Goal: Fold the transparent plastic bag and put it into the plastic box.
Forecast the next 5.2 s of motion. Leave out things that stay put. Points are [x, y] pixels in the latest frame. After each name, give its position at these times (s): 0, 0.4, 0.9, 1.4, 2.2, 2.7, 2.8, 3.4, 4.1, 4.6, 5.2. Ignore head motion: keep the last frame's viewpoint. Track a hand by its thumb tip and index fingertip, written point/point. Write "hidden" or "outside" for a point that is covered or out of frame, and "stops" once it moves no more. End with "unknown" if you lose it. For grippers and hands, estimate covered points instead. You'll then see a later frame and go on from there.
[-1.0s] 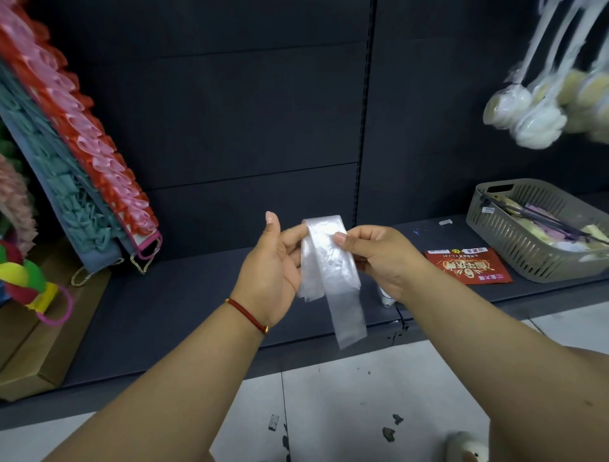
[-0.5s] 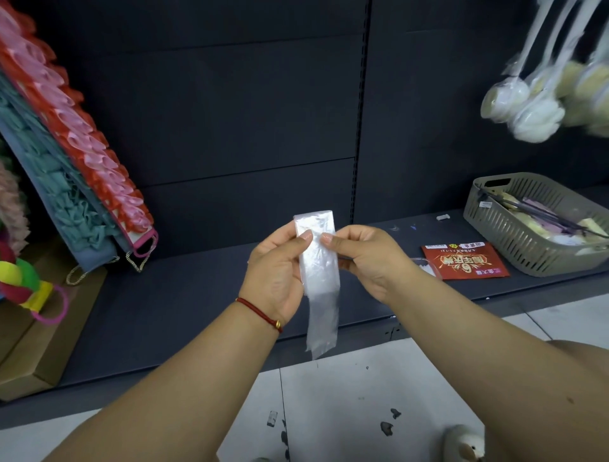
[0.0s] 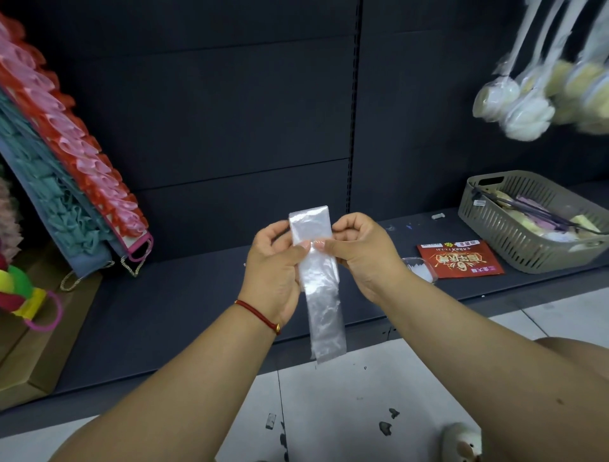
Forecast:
transparent plastic bag: [317, 267] [297, 244] [311, 245] [321, 242] [311, 241] [318, 223] [322, 226] [341, 241] [394, 219] [431, 218] [450, 251]
left hand: [308, 243]/[303, 225] [301, 240]/[299, 251] [315, 256]/[310, 262] [317, 252]/[295, 250] [307, 237]/[312, 245] [306, 236]/[315, 229] [311, 237]/[318, 233] [333, 229]/[331, 244] [376, 182]/[377, 217] [426, 191]/[422, 211] [409, 251]/[408, 262]
right hand: [314, 244]/[332, 230] [333, 210]/[328, 239] [317, 237]/[308, 258] [317, 254]/[319, 219] [318, 244]/[321, 245] [328, 236]/[330, 234] [329, 231]/[331, 236] [342, 211]/[350, 239] [392, 183]/[405, 218] [428, 213]/[438, 217] [460, 251]/[460, 257]

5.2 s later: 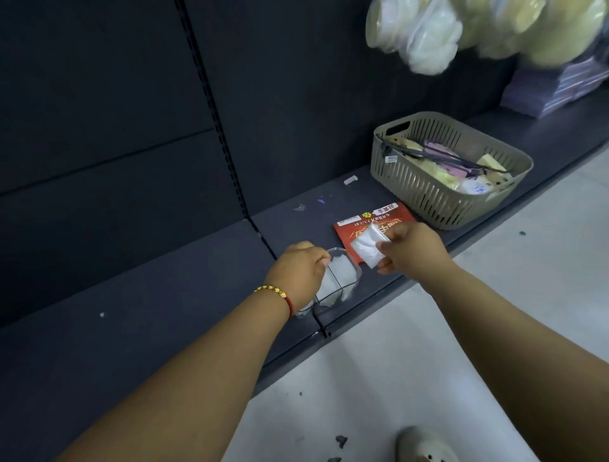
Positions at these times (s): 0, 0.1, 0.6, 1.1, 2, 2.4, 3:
transparent plastic bag: [369, 245] [369, 249] [367, 252] [358, 259] [338, 271] [333, 273] [306, 274]
clear plastic box with dividers: [330, 282] [330, 282] [330, 282] [330, 282] [330, 282] [330, 282] [291, 286]
left hand: [319, 256]/[320, 270] [327, 260]/[331, 262] [343, 269]/[347, 259] [346, 276]/[343, 269] [340, 290]/[341, 284] [337, 297]/[313, 254] [302, 309]/[267, 266]
right hand: [381, 243]/[383, 251] [380, 245]/[382, 254] [377, 246]/[381, 258] [366, 252]/[368, 262] [346, 269]/[349, 281] [340, 270]/[343, 276] [306, 273]/[318, 255]

